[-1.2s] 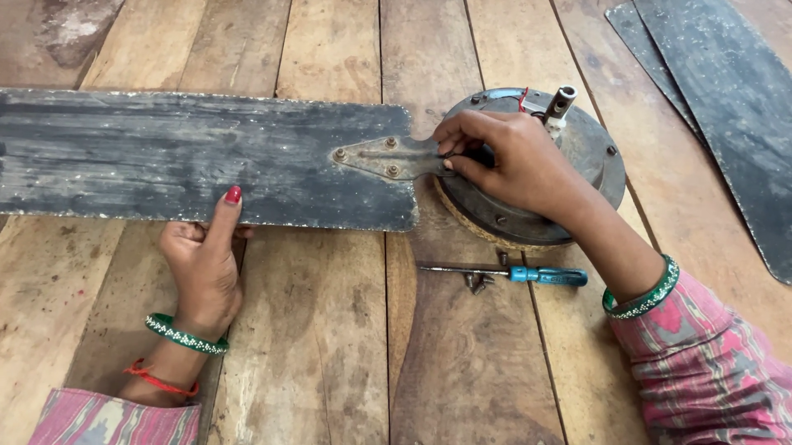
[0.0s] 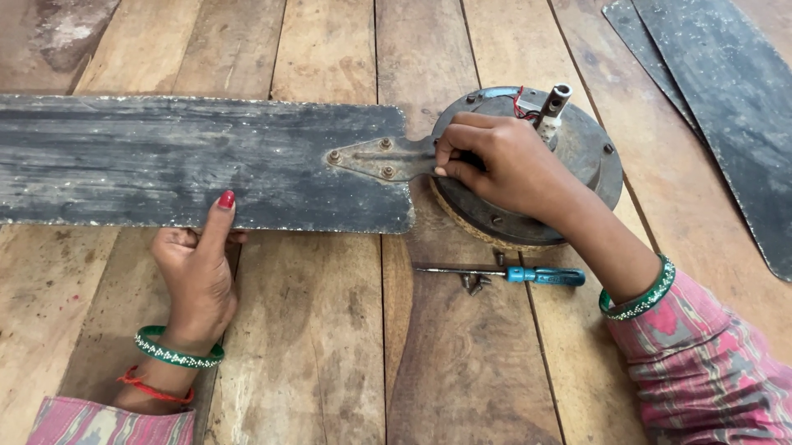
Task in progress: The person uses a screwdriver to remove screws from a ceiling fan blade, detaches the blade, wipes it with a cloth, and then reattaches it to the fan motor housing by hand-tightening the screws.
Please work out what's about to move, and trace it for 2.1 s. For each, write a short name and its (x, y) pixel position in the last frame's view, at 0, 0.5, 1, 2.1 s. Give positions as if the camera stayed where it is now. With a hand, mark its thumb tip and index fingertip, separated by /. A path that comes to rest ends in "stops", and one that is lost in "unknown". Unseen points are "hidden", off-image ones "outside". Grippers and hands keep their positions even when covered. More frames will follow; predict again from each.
right hand: (445, 169)/(448, 158) (432, 173)/(442, 154) (425, 180)/(445, 150) (436, 155)/(453, 145)

